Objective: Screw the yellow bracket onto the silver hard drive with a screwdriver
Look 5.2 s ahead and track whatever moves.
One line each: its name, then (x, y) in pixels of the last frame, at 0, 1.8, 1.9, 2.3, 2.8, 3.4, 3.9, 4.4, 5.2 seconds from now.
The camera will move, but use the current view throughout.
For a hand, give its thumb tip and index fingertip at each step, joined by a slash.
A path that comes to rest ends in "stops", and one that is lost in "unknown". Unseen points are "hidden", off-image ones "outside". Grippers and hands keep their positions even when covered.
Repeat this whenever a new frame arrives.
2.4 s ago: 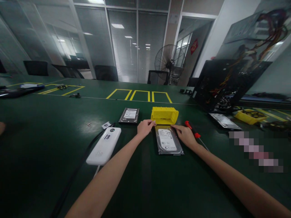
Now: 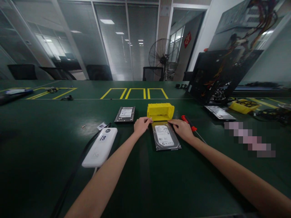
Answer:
red and black screwdriver: (194, 129) hidden hidden (176, 102) (176, 105) (175, 105) (175, 105) (193, 127) (191, 131)
left hand: (151, 118)/(152, 122) (170, 122)/(169, 120) stops

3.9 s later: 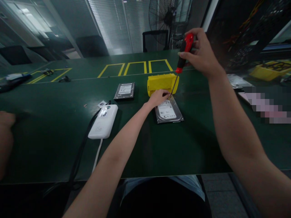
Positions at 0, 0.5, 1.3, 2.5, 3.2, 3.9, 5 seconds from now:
red and black screwdriver: (179, 70) (200, 98) (196, 103) stops
left hand: (170, 95)/(171, 95) (170, 95)/(172, 95) (171, 94)/(172, 94) (174, 123)/(170, 101) (174, 123)/(171, 103) unknown
right hand: (180, 56)/(185, 36) (188, 91)/(184, 85) (177, 98)/(177, 98) (174, 93)/(171, 93) stops

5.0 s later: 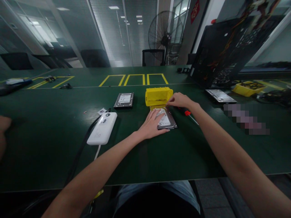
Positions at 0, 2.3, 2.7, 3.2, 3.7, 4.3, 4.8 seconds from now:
red and black screwdriver: (187, 113) (187, 113) (188, 113) (191, 83) (173, 82) (171, 84) (171, 85)
left hand: (169, 131)/(165, 113) (169, 131)/(165, 113) (168, 105)/(166, 99) (166, 104)/(168, 105) stops
right hand: (168, 104)/(167, 104) (203, 102)/(204, 103) (179, 110)/(184, 106) (192, 75)/(190, 76) (171, 76)/(176, 69) (169, 78)/(172, 70) (168, 79)/(171, 71)

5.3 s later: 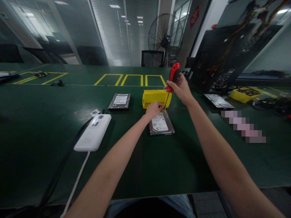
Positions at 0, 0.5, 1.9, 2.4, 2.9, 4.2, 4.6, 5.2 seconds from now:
right hand: (167, 81)/(170, 73) (164, 83)/(170, 73) (161, 82)/(167, 74) (164, 81)/(166, 75) (162, 83)/(167, 76) (160, 85)/(171, 64) (162, 84)/(175, 63) (162, 83)/(178, 60)

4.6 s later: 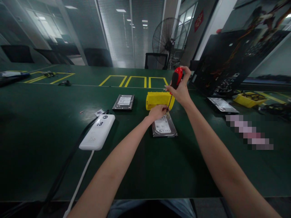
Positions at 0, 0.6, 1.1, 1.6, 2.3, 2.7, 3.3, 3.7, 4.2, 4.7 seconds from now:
right hand: (166, 87)/(180, 66) (166, 85)/(183, 64) (172, 79)/(179, 66) (168, 76)/(171, 68) (170, 74)/(171, 66) (170, 75)/(171, 66) (170, 75)/(172, 65) (169, 76)/(171, 68) stops

